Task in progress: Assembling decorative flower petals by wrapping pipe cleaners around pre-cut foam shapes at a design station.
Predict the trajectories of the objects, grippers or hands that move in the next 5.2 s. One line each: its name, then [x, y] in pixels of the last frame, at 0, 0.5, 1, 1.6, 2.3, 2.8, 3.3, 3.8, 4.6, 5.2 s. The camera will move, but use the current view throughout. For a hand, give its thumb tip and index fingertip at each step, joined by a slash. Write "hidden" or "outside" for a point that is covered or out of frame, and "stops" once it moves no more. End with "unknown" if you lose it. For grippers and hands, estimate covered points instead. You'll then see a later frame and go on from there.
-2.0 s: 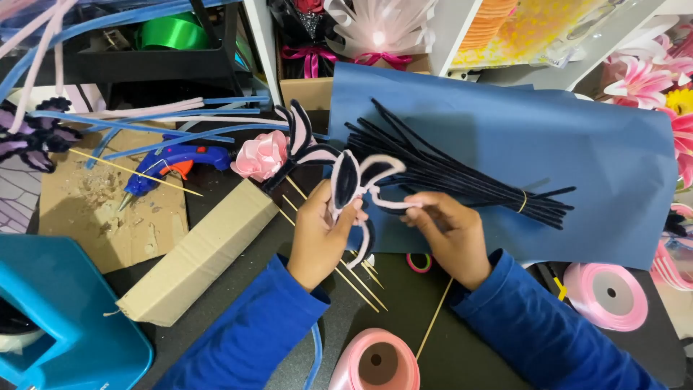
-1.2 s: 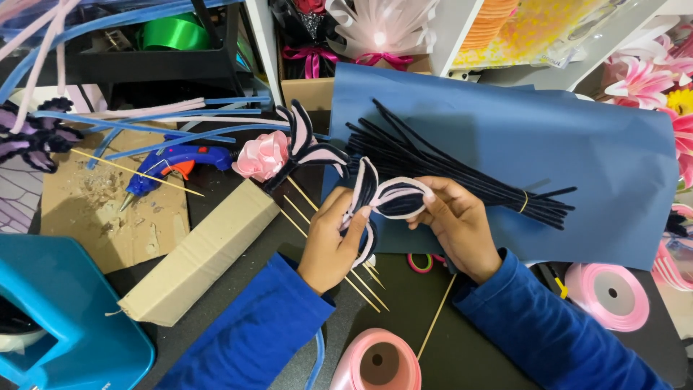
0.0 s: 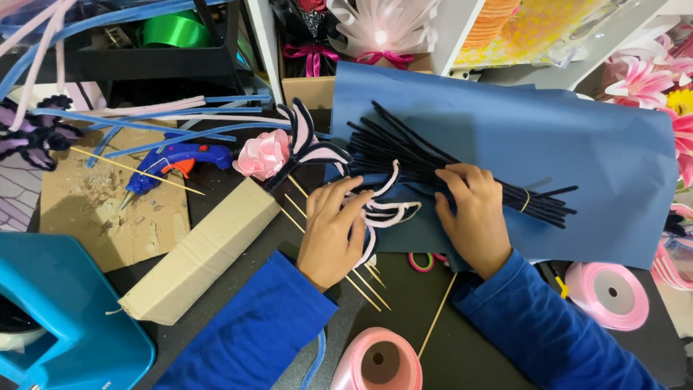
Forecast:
single black pipe cleaner: hidden hidden hidden [428, 173] [363, 177] [342, 163] [376, 297] [376, 279] [417, 225] [420, 182]
left hand: [358, 211]/[372, 195] [373, 216]/[371, 189] [375, 215]/[370, 189] [376, 215]/[370, 191] [310, 170]/[321, 163] [241, 153]/[265, 139] [368, 205]/[377, 195] [390, 230]/[406, 219] [387, 218]/[389, 185] [384, 216]/[380, 201]
right hand: [442, 193]/[438, 173] [445, 186]/[440, 175] [446, 189]/[444, 180] [439, 179]/[442, 178] [427, 188]/[426, 182] [476, 161]/[469, 153] [451, 200]/[439, 197] [418, 225]/[412, 205] [454, 188]/[452, 180] [492, 158]/[484, 157]

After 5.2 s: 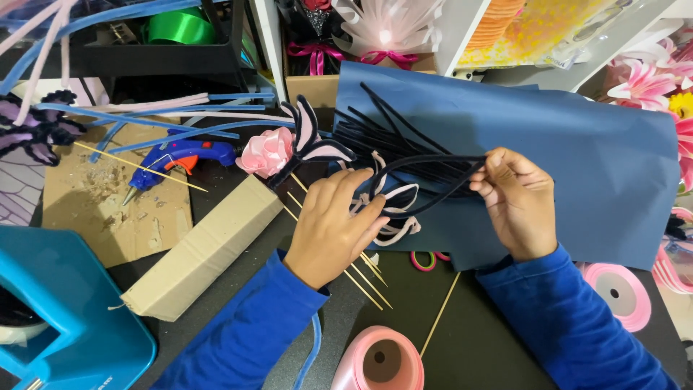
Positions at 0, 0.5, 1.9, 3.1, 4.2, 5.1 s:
single black pipe cleaner: [422, 182] [425, 182] [412, 174] [416, 220] [414, 224] [421, 238]
left hand: [387, 215]/[383, 200] [377, 214]/[375, 212] [355, 192]/[350, 184] [385, 218]/[387, 206] [398, 230]/[398, 218] [412, 246]/[409, 238]
right hand: [494, 159]/[487, 158] [491, 157]/[486, 156] [478, 163]/[475, 159] [412, 233]/[415, 211] [414, 227]/[408, 225] [401, 271]/[413, 272]

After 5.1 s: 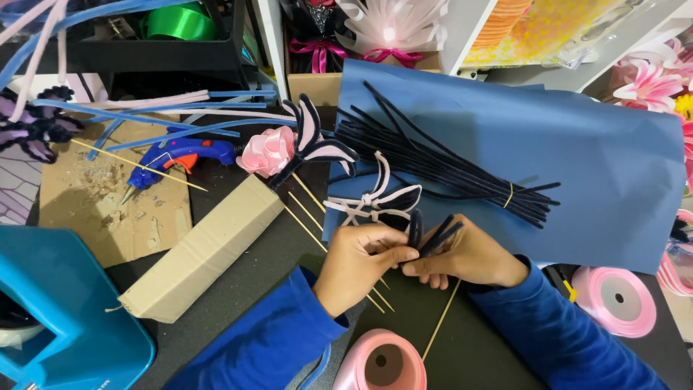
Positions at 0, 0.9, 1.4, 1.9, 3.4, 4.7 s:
single black pipe cleaner: [424, 241] [428, 243] [419, 234] [403, 232] [382, 215] [387, 213]
left hand: [415, 248]/[412, 240] [416, 259]/[415, 258] [413, 255]/[412, 247] [415, 253]/[411, 253] [394, 226]/[393, 233] [402, 227]/[404, 228]
right hand: [403, 273]/[415, 274] [406, 273]/[425, 278] [417, 242]/[420, 241] [409, 241]/[404, 240] [396, 246]/[401, 237] [413, 231]/[408, 225]

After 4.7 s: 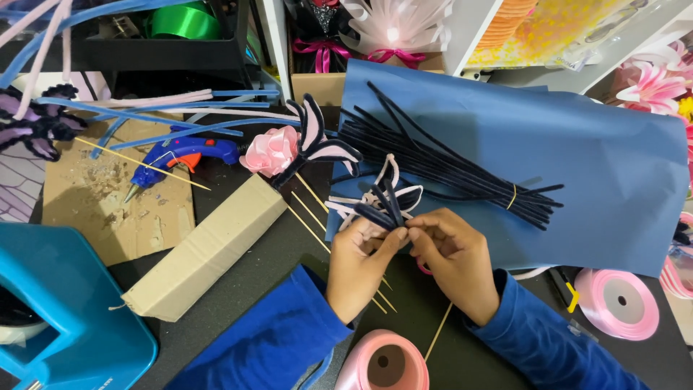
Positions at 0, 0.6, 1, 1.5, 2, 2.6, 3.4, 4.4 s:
single black pipe cleaner: [390, 213] [411, 215] [400, 213] [389, 213] [396, 212] [399, 214] [413, 215] [412, 219]
left hand: [405, 228]/[406, 228] [403, 230]/[405, 223] [396, 228]/[396, 221] [388, 223]/[386, 216] [393, 223]/[389, 219] [399, 228]/[394, 223] [398, 243]/[400, 242] [404, 233]/[406, 232]
right hand: [415, 231]/[410, 226] [408, 228]/[409, 223] [413, 224]/[412, 222] [407, 229]/[406, 227] [415, 223]/[412, 224] [416, 225]/[413, 224] [418, 223]/[414, 225] [401, 241]/[403, 228]

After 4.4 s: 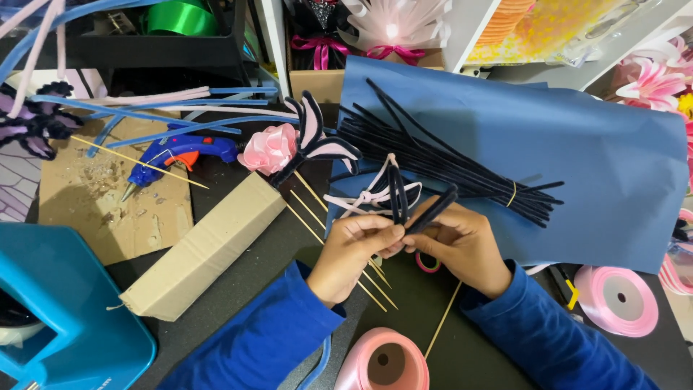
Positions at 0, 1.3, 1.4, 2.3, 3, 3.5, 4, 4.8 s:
single black pipe cleaner: [412, 217] [433, 250] [433, 250] [439, 258] [421, 237] [421, 231] [411, 208] [413, 214]
left hand: [404, 232]/[405, 230] [416, 262]/[418, 261] [416, 262]/[418, 261] [421, 272]/[422, 271] [403, 248]/[404, 248] [399, 242]/[401, 240] [393, 220]/[393, 222] [404, 228]/[405, 230]
right hand: [400, 239]/[402, 226] [422, 228]/[421, 226] [425, 227]/[424, 225] [453, 197]/[427, 203] [439, 203]/[434, 208] [442, 202]/[437, 185] [410, 225]/[409, 217] [411, 231]/[411, 228]

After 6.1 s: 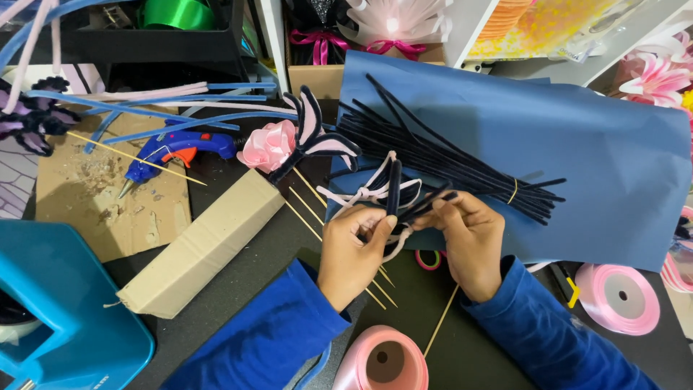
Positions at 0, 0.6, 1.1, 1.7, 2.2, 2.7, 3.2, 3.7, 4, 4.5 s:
single black pipe cleaner: [403, 206] [395, 200] [399, 200] [395, 197] [392, 215] [391, 212] [390, 209] [389, 206] [388, 180] [418, 191]
single pale pink pipe cleaner: hidden hidden hidden [194, 100] [194, 100] [166, 89] [197, 79] [267, 47] [483, 128] [436, 230]
left hand: [390, 219]/[391, 224] [382, 215]/[381, 220] [382, 213]/[380, 218] [378, 210]/[379, 214] [385, 219]/[387, 218] [371, 229]/[376, 228] [372, 227]/[378, 224] [382, 211]/[384, 211] [373, 199]/[373, 206] [390, 211]/[390, 208]
right hand: [439, 203]/[432, 204] [439, 196]/[446, 171] [451, 191]/[434, 182] [492, 155]/[473, 153] [212, 76]/[209, 99] [225, 99]/[221, 105] [218, 87]/[212, 85] [267, 50]/[261, 59] [455, 124]/[500, 165] [423, 222]/[429, 235]

